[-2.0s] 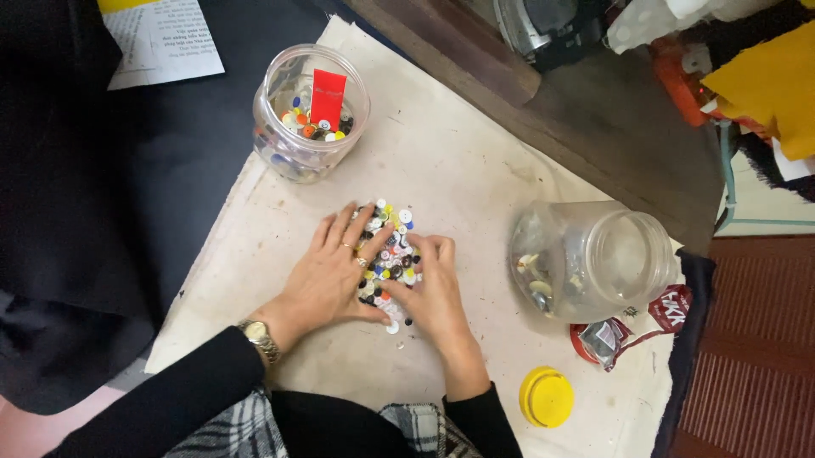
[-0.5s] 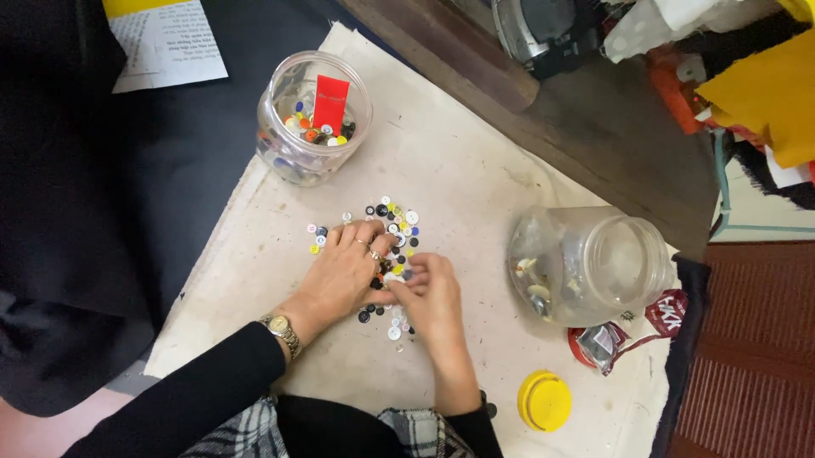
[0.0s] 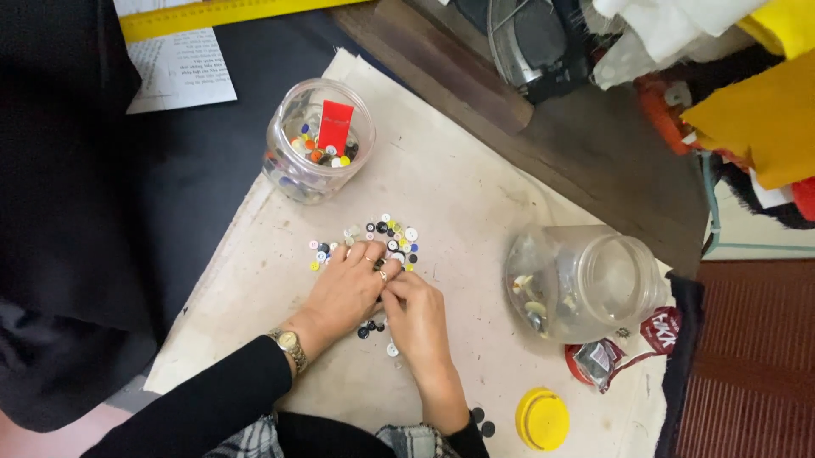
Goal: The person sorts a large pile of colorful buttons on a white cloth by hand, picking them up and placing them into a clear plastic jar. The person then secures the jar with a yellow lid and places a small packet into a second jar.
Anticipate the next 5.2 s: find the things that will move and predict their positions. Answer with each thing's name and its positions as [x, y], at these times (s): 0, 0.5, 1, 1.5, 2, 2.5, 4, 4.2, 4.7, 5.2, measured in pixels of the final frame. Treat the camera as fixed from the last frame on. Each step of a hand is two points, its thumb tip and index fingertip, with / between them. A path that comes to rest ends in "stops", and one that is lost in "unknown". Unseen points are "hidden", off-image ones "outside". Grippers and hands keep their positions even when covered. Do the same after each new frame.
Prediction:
pile of colorful buttons: [382, 254] [379, 291] [374, 278] [374, 278] [374, 278] [376, 304] [400, 289] [408, 277] stops
left hand: [388, 295]/[390, 270] [412, 272]/[396, 273] [419, 101]/[385, 126] [382, 100]/[345, 130] [355, 97]/[375, 86] [366, 314]/[374, 256] [393, 352]/[416, 259] [394, 336]/[413, 264] [408, 337]/[392, 247] [409, 329]/[397, 246]
right hand: [384, 292]/[378, 292] [447, 298]/[442, 303] [443, 297]/[439, 304] [447, 296]/[442, 300] [418, 242]/[412, 219] [368, 270]/[358, 255] [386, 323]/[416, 281] [386, 314]/[401, 282] [419, 247]/[434, 222] [408, 293]/[425, 252]

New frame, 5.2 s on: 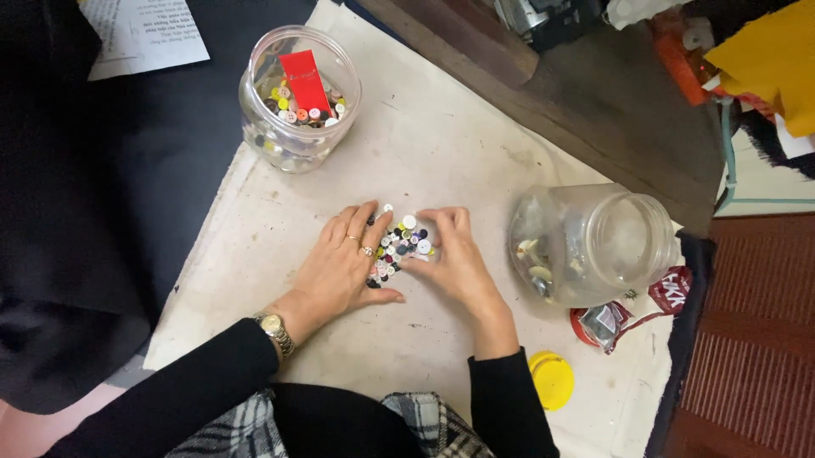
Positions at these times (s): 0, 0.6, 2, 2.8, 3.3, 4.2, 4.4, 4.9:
pile of colorful buttons: [397, 246] [389, 237] [358, 256] [358, 256] [340, 247] [377, 251] stops
left hand: [405, 300]/[389, 214] [390, 268]/[395, 222] [422, 158]/[390, 171] [360, 76]/[318, 92] [348, 74]/[322, 88] [375, 306]/[379, 200] [384, 303]/[395, 210] [385, 304]/[395, 206]
right hand: [402, 262]/[419, 220] [380, 261]/[388, 240] [422, 253]/[413, 235] [339, 162]/[327, 150] [356, 220]/[349, 196] [397, 277]/[426, 234] [383, 278]/[409, 237] [390, 243]/[397, 215]

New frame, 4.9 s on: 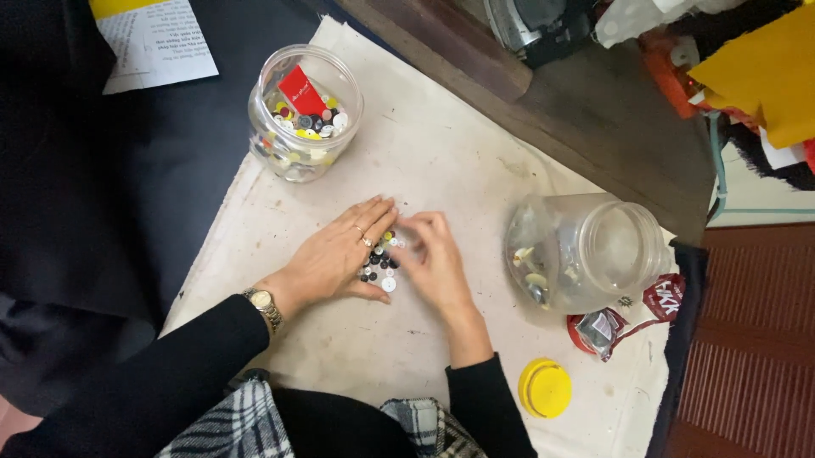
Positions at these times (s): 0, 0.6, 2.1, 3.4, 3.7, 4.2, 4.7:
pile of colorful buttons: [382, 260] [382, 260] [379, 250] [355, 225] [354, 231] [352, 243] [355, 243]
left hand: [386, 308]/[396, 214] [385, 302]/[377, 210] [395, 282]/[385, 226] [394, 247]/[382, 246] [416, 186]/[389, 203] [381, 90]/[337, 101] [369, 84]/[345, 93]
right hand: [391, 249]/[398, 222] [390, 288]/[412, 235] [391, 242]/[388, 230] [428, 241]/[418, 247] [432, 252]/[419, 260] [394, 245]/[403, 220] [313, 249]/[311, 231]

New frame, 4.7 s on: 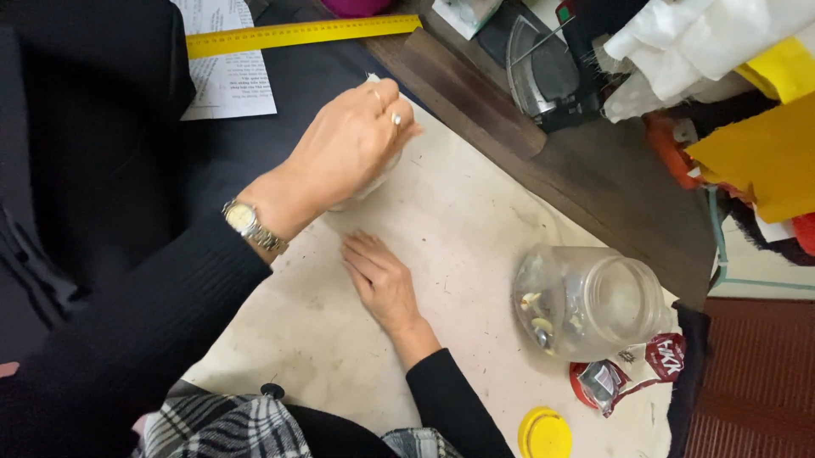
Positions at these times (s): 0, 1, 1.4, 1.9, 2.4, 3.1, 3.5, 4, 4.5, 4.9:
pile of colorful buttons: [377, 264] [379, 265] [385, 265] [373, 262] hidden hidden [382, 279] [381, 276] [374, 287] hidden
left hand: [415, 128]/[394, 133] [376, 279]/[382, 258] [387, 248]/[395, 251] [377, 229]/[369, 259] [421, 83]/[376, 103] [381, 133]/[398, 133] [363, 291]/[372, 269] [373, 282]/[377, 272] [378, 257]/[390, 272] [384, 137]/[353, 190]
right hand: [340, 264]/[341, 248] [384, 277]/[390, 255] [388, 270]/[389, 257] [413, 262]/[409, 242] [369, 276]/[366, 259] [374, 285]/[373, 268] [379, 294]/[388, 269] [381, 283]/[385, 269] [405, 276]/[402, 266] [509, 349]/[507, 343]

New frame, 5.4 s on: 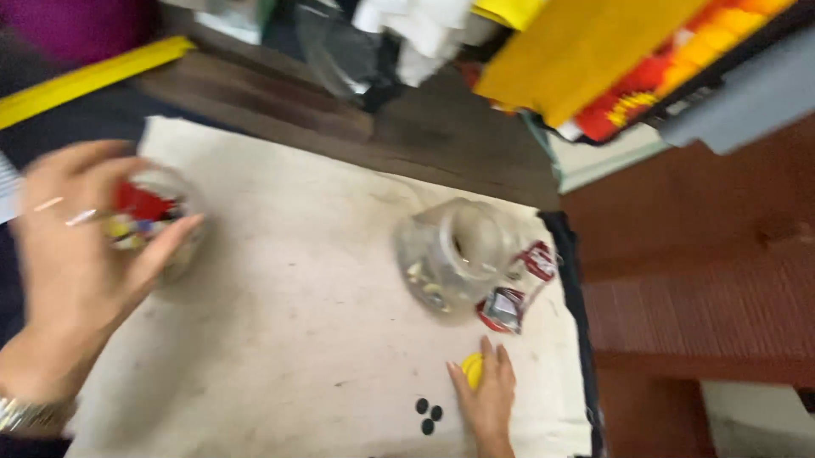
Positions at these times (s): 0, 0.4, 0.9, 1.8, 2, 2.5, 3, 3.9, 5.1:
clear plastic button jar: [150, 226] [162, 219] [275, 307] [312, 308] [327, 309] [327, 315] [311, 313] [320, 331] [320, 331]
yellow jar lid: [474, 370] [486, 375] [426, 338] [328, 299] [345, 301] [350, 309] [339, 319] [348, 336] [348, 336]
left hand: [197, 220]/[139, 170] [199, 248]/[158, 202] [264, 361]/[243, 265] [336, 353]/[310, 273] [332, 358]/[323, 278] [340, 363]/[319, 278] [344, 367]/[313, 285] [314, 398]/[265, 367] [311, 381]/[261, 375]
right hand: [452, 365]/[489, 338] [457, 368]/[495, 349] [411, 352]/[418, 303] [298, 350]/[296, 270] [322, 349]/[329, 264] [335, 357]/[345, 276] [336, 375]/[347, 293] [580, 290]/[592, 270] [550, 289]/[543, 279]

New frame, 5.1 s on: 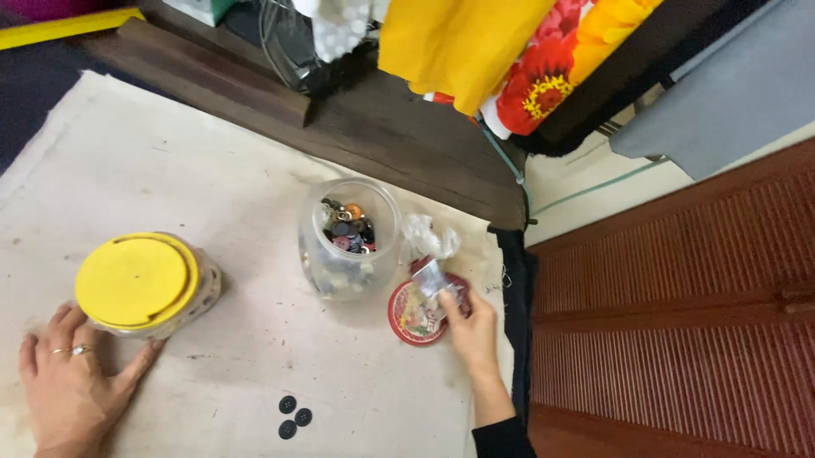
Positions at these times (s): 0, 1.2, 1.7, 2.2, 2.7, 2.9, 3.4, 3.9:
red and clear YKK packet: [436, 285] [358, 236] [358, 236] [358, 236] [358, 236] [358, 236] [358, 236] hidden
small clear bag of white buttons: [427, 238] [427, 238] [427, 238] [427, 238] [413, 239] [423, 229] [348, 197] [347, 222]
left hand: [154, 346]/[92, 323] [157, 345]/[113, 318] unknown
right hand: [443, 292]/[446, 284] [442, 229]/[442, 219] [429, 231]/[431, 224] [443, 222]/[441, 221] [403, 259]/[416, 238] [430, 243]/[434, 220] [371, 211]/[360, 194] [364, 224]/[350, 186]

